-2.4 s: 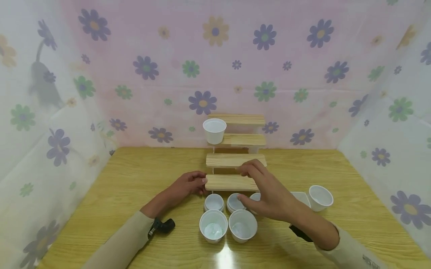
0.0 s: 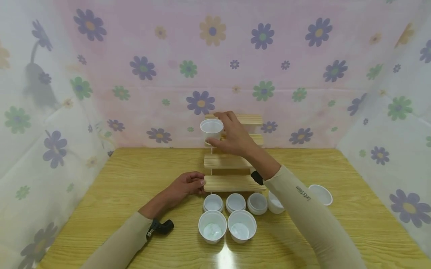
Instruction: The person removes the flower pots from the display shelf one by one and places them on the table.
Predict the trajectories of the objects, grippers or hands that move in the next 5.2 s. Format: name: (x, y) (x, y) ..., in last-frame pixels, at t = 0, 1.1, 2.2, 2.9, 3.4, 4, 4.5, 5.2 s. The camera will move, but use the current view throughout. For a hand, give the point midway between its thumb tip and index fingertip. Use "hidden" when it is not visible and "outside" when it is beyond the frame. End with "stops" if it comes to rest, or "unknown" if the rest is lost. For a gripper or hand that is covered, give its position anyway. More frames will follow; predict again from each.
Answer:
white round plastic flower pot: (212, 131) (214, 135) (230, 146) (235, 159) (239, 169) (252, 180) (262, 191) (272, 209)
right hand: (206, 127) (210, 130) (225, 143) (229, 156) (232, 166) (247, 178) (256, 188) (262, 209)

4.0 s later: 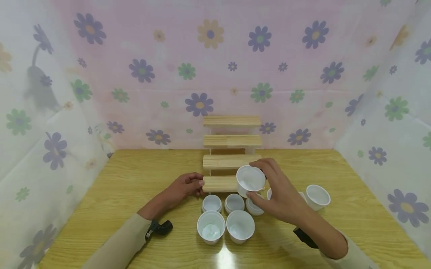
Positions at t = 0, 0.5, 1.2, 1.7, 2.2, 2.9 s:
white round plastic flower pot: (250, 182) (260, 192) (269, 210) (273, 217) (273, 224) (270, 227)
right hand: (245, 179) (254, 189) (260, 210) (263, 220) (264, 225) (263, 228)

